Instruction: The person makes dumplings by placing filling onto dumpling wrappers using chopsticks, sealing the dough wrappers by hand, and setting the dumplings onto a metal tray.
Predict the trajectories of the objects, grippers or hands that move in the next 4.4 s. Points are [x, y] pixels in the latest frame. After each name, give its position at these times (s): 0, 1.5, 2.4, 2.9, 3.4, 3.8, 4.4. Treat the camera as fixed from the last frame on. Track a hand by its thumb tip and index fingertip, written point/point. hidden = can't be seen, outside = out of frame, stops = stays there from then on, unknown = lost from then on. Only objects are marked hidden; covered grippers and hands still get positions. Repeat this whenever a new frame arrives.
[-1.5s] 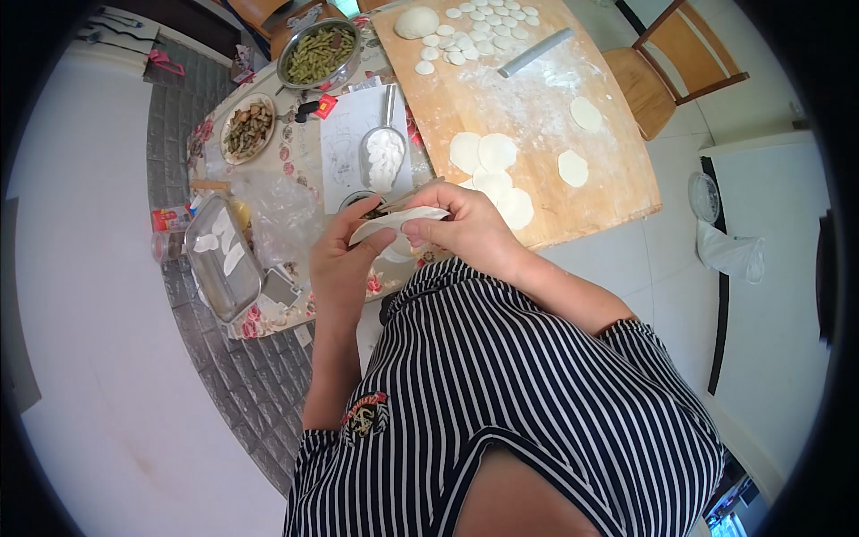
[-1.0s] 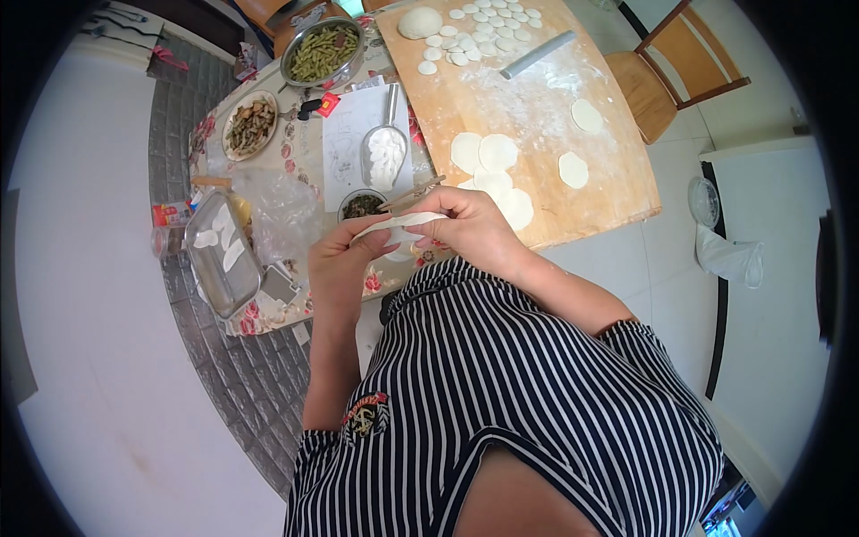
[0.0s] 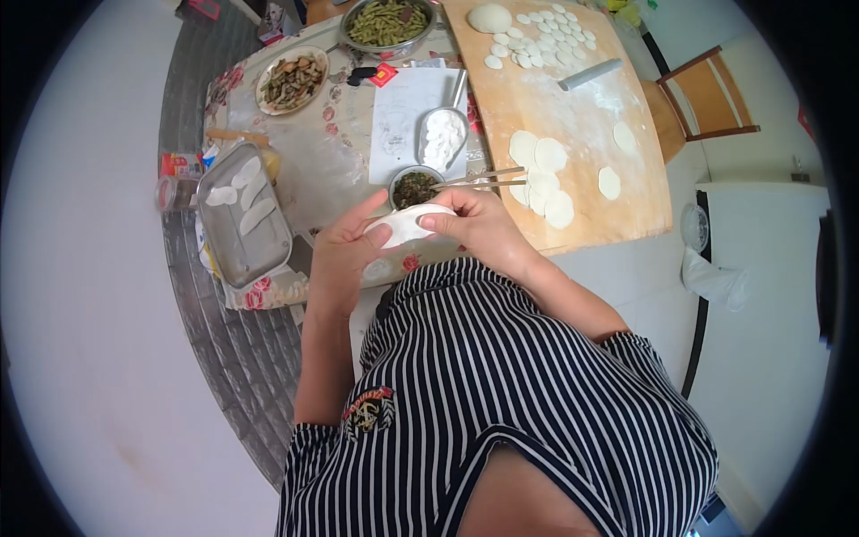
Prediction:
folded white dumpling: [408, 224] [295, 247] [253, 222] [236, 211] stops
dumpling wrapper with filling: [550, 154] [550, 154] [550, 154] [550, 154] [555, 157] [507, 242] [405, 278]
left hand: [385, 226]/[385, 196] [271, 262]/[279, 253] [228, 203]/[231, 194] [402, 211]/[407, 203] [437, 226]/[439, 218] [507, 250]/[502, 215] [389, 272]/[406, 259]
right hand: [424, 221]/[424, 221] [303, 256]/[302, 241] [458, 228]/[454, 226] [565, 174]/[571, 179] [559, 158]/[566, 159] [515, 244]/[519, 237] [473, 162]/[474, 178]

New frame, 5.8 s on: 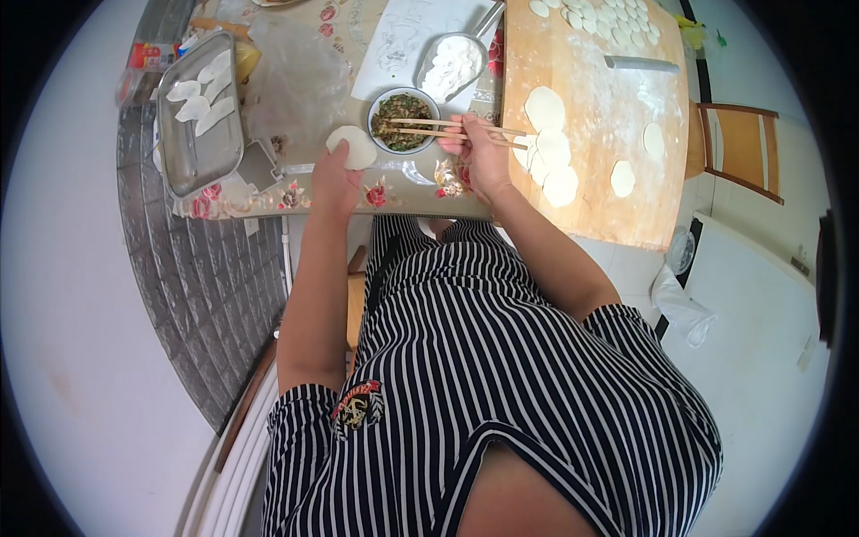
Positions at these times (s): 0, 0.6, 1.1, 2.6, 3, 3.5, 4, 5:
dumpling wrapper with filling: hidden [363, 147] [352, 158] [381, 128] [358, 139] [376, 133] [385, 135] [430, 145]
pair of wooden chopsticks: [456, 130] [436, 145] [418, 181] [477, 129] [481, 129] [461, 121] stops
right hand: [468, 115]/[452, 119] [435, 136]/[422, 138] [417, 191]/[404, 179] [517, 112]/[492, 116] [502, 109]/[483, 117] [464, 103]/[456, 111] [460, 151]/[456, 150] [465, 181]/[458, 144]

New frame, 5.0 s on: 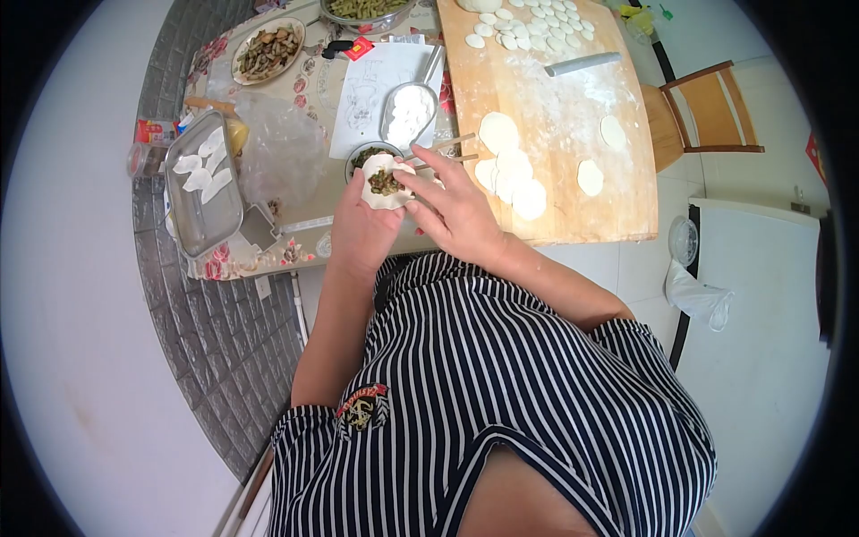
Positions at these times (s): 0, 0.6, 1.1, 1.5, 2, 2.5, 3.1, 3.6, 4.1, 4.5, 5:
dumpling wrapper with filling: [387, 181] [410, 184] [430, 190] [453, 209] [451, 258] [505, 255] [487, 232] [471, 215] [469, 240] [459, 253] [461, 240]
left hand: [360, 170]/[386, 156] [390, 170]/[418, 155] [449, 197]/[446, 168] [468, 228]/[464, 185] [496, 298]/[492, 219] [450, 235]/[482, 208] [444, 210]/[466, 210] [486, 245]/[475, 171] [493, 264]/[481, 178] [490, 284]/[490, 228] [487, 284]/[475, 211]
right hand: [416, 203]/[403, 174] [425, 215]/[410, 205] [445, 204]/[443, 196] [459, 211]/[460, 198] [473, 282]/[475, 246] [499, 343]/[442, 187] [480, 211]/[446, 174] [476, 242]/[455, 191] [463, 253]/[439, 213] [463, 256]/[450, 233] [468, 261]/[452, 222]

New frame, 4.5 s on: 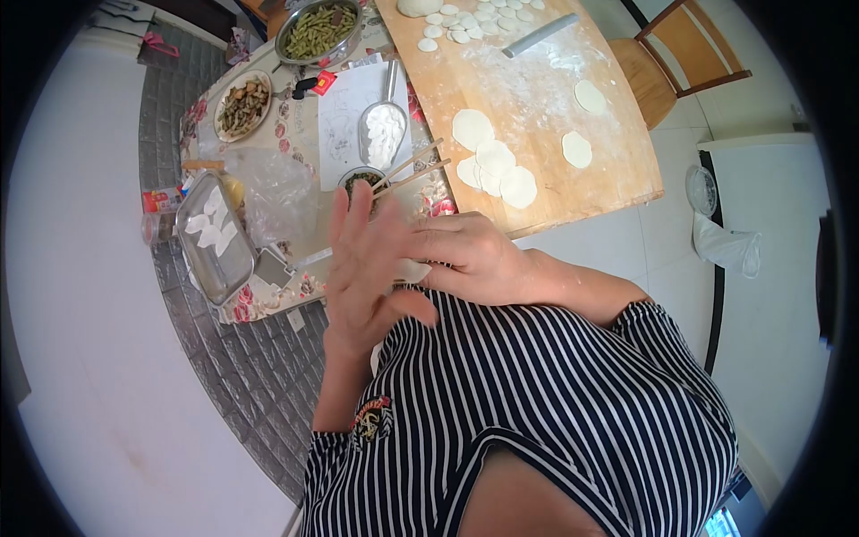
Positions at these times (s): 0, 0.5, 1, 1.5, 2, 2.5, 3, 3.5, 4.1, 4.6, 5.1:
dumpling wrapper with filling: [408, 270] [407, 257] [406, 255] [394, 237] [341, 222] [255, 228] [229, 258] [224, 248] stops
left hand: [434, 295]/[424, 242] [437, 295]/[409, 229] [398, 285]/[368, 214] [382, 251]/[370, 216] [339, 231]/[328, 204] [248, 234]/[254, 223] [223, 256]/[229, 246] [214, 251]/[223, 237] [213, 254]/[225, 241] [216, 265]/[229, 243] [211, 264]/[222, 245]
right hand: [414, 272]/[394, 254] [421, 275]/[390, 244] [418, 266]/[394, 229] [404, 246]/[385, 221] [346, 224]/[336, 206] [250, 236]/[257, 226] [227, 263]/[235, 258] [223, 248]/[229, 246] [230, 246]/[237, 244] stops

